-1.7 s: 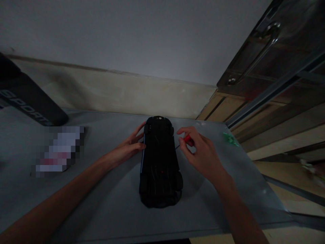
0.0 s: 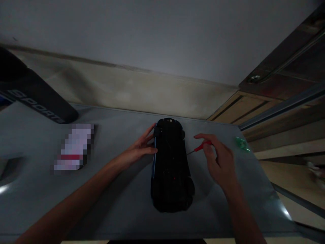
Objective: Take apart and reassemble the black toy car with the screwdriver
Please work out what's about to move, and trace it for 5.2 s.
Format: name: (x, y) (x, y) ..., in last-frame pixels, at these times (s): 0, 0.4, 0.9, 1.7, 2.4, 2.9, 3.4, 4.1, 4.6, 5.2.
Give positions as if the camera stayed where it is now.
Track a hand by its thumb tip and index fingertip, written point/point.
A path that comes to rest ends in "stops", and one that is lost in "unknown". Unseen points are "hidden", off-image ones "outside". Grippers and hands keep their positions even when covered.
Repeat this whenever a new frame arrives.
red-handled screwdriver: (200, 148) (199, 145) (169, 151) (163, 145) (159, 150) (161, 150) (159, 153) (162, 147) (161, 147) (161, 150)
right hand: (201, 142)/(192, 139) (194, 141)/(193, 144) (162, 150)/(162, 155) (157, 144)/(157, 145) (154, 150)/(148, 146) (157, 150)/(151, 148) (155, 151)/(149, 150) (156, 145)/(152, 144) (156, 146)/(152, 145) (156, 149)/(150, 144)

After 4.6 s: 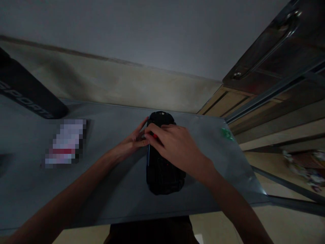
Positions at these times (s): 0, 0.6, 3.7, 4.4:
left hand: (152, 141)/(150, 117) (153, 142)/(152, 116) (145, 135)/(151, 127) (145, 134)/(150, 126)
right hand: (149, 135)/(146, 135) (150, 138)/(144, 134) (173, 127)/(172, 128) (173, 128)/(172, 128)

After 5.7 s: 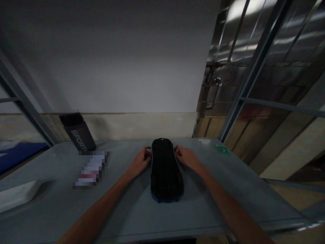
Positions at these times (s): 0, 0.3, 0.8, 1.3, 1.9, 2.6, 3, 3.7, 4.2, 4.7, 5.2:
red-handled screwdriver: hidden hidden (178, 157) (180, 149) (178, 145) (176, 145) (178, 145) stops
left hand: (150, 158)/(153, 149) (149, 153)/(152, 148) (150, 150)/(152, 147) (154, 151)/(153, 146) stops
right hand: (174, 152)/(174, 152) (174, 153)/(174, 153) (176, 156)/(175, 155) (178, 148)/(176, 146) (178, 142)/(179, 137) (171, 146)/(174, 140) (175, 146)/(172, 141) (176, 143)/(172, 141) (175, 145)/(171, 140) stops

